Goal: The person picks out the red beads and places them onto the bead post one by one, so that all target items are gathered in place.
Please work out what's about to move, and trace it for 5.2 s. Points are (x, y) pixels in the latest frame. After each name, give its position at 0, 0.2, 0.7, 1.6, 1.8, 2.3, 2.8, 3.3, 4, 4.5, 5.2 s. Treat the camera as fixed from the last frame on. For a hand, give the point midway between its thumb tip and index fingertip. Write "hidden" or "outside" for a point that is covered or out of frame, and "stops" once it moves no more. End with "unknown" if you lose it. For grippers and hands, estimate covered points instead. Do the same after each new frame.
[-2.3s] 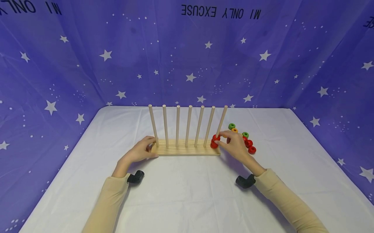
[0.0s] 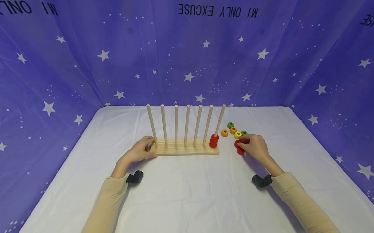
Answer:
red wooden bead: (238, 144) (237, 144) (237, 143) (238, 143) (238, 141) (239, 137) (239, 132) (238, 126) (235, 118) (233, 111) (229, 108)
right hand: (240, 142) (239, 143) (237, 143) (238, 142) (238, 141) (239, 136) (239, 132) (237, 127) (235, 119) (233, 111) (229, 108)

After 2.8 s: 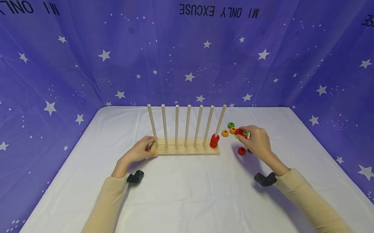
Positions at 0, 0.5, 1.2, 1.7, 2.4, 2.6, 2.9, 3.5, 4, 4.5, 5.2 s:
red wooden bead: (239, 132) (238, 126) (236, 118) (234, 111) (230, 108) (228, 107) (227, 106) (225, 104) (224, 107) (223, 110) (221, 117)
right hand: (239, 132) (238, 127) (236, 119) (234, 111) (230, 108) (228, 107) (227, 105) (225, 104) (224, 106) (222, 110) (219, 117)

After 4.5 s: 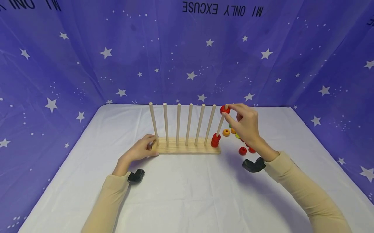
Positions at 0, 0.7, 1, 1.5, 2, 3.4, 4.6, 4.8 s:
red wooden bead: (225, 110) (223, 117) (222, 120) (220, 125) (219, 129) (218, 133) stops
right hand: (224, 110) (221, 117) (221, 121) (219, 126) (218, 130) (225, 136) (246, 146) (246, 148)

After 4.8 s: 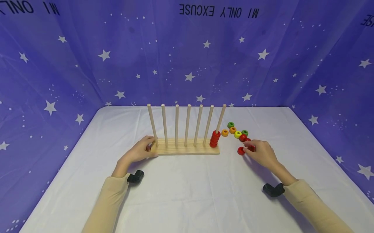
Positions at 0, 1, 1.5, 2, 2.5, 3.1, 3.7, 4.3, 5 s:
red wooden bead: (241, 151) (241, 150) (240, 151) (240, 148) (241, 141) (240, 134) (240, 127) (239, 120) (236, 113)
right hand: (245, 147) (241, 151) (240, 152) (240, 148) (241, 141) (240, 134) (240, 128) (240, 121) (236, 113)

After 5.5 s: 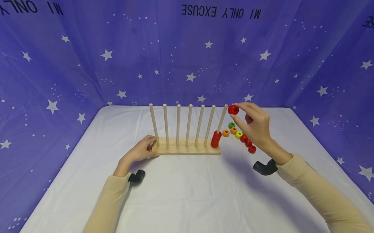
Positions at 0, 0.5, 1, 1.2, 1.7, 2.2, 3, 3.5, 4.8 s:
red wooden bead: (233, 110) (229, 106) (227, 104) (226, 104) (225, 107) (225, 111) (223, 117) (221, 122) (218, 129)
right hand: (234, 110) (229, 107) (227, 105) (226, 105) (224, 107) (224, 111) (221, 119) (219, 123) (217, 131)

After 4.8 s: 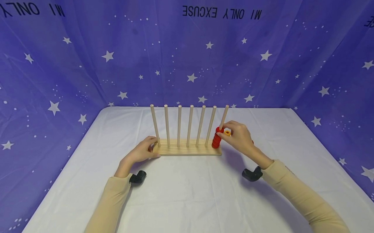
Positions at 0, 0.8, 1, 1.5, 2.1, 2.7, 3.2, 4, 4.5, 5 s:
right hand: (218, 131) (222, 133) (224, 133) (234, 131) (242, 132) (245, 136) stops

